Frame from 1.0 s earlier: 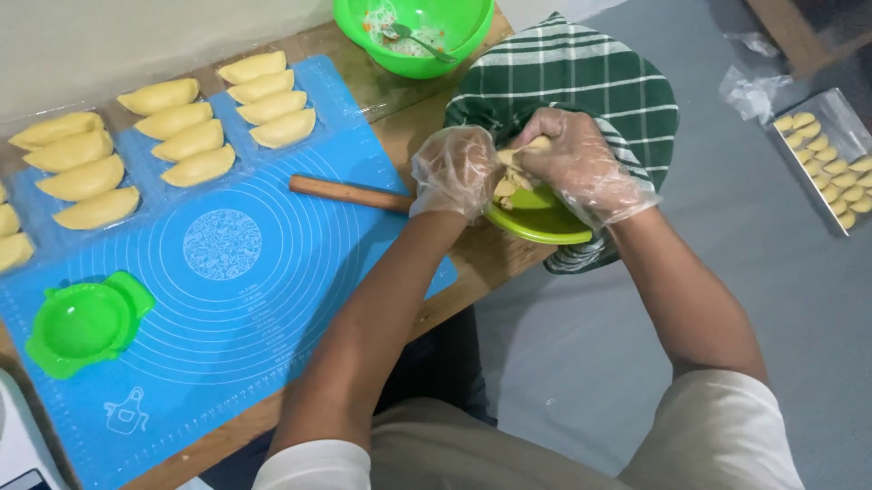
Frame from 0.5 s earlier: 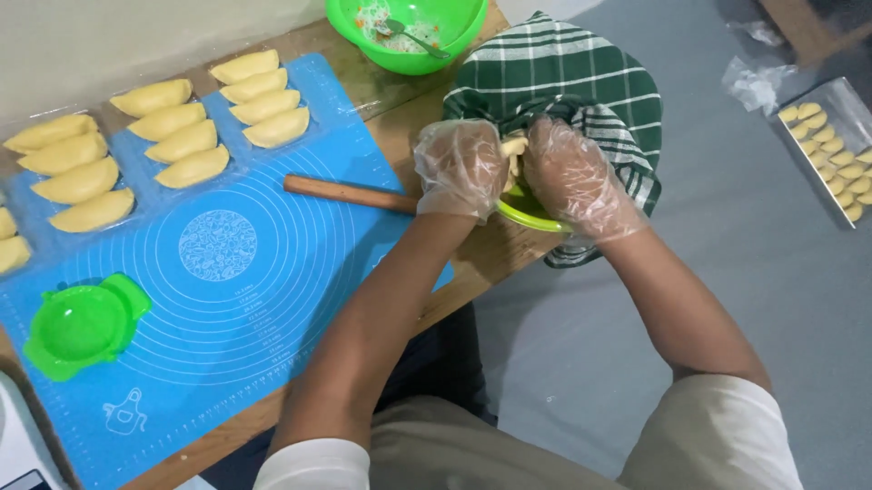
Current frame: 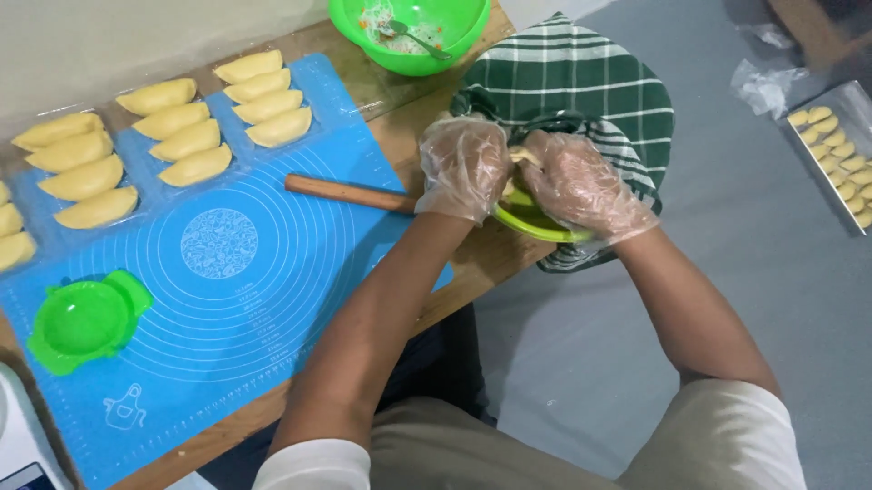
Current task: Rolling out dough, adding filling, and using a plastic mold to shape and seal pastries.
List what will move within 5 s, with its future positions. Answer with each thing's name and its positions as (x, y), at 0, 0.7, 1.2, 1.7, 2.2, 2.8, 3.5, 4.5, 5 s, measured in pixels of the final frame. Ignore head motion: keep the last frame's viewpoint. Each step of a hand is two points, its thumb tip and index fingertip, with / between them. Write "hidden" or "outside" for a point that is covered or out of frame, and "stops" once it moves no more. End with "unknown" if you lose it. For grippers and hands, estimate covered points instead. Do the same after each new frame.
green checkered cloth: (575, 91) (575, 91) (559, 92) (558, 96) (551, 146) (385, 231) stops
small piece of yellow dough: hidden (547, 176) (599, 136) (672, 137) (615, 249) (387, 299) (158, 360) outside outside
left hand: (502, 128)/(485, 137) (519, 143)/(508, 140) (492, 163)/(500, 129) (545, 154)/(532, 96) (431, 196)/(443, 176) outside outside (246, 477)/(202, 462) (279, 459)/(208, 450)
right hand: (515, 165)/(528, 160) (541, 179)/(540, 168) (578, 184)/(619, 132) (663, 154)/(671, 124) (585, 257)/(607, 236) (372, 321)/(388, 311) (158, 381)/(146, 343) outside outside

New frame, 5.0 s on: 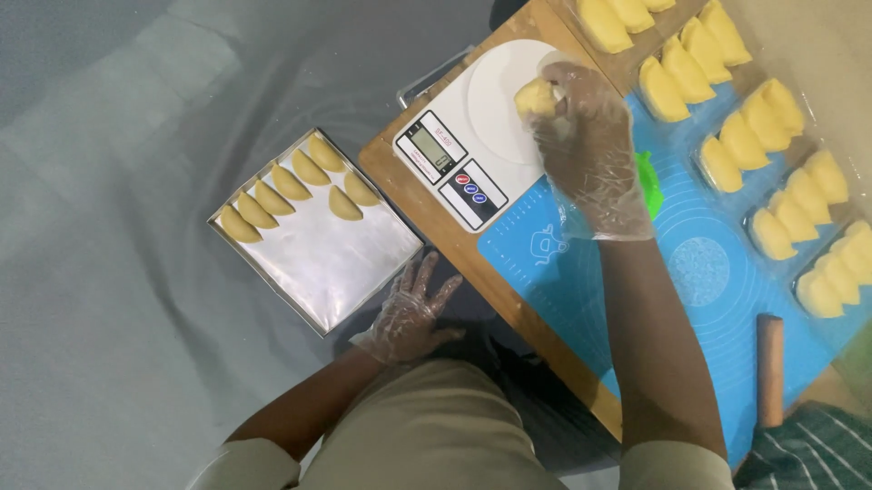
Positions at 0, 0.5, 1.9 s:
small piece of yellow dough: (535, 98) (533, 97) (585, 170)
left hand: (461, 336)/(460, 273) (295, 213)/(306, 206) (587, 161)/(596, 159)
right hand: (538, 110)/(547, 80) (709, 126)/(725, 108) (599, 188)/(636, 138)

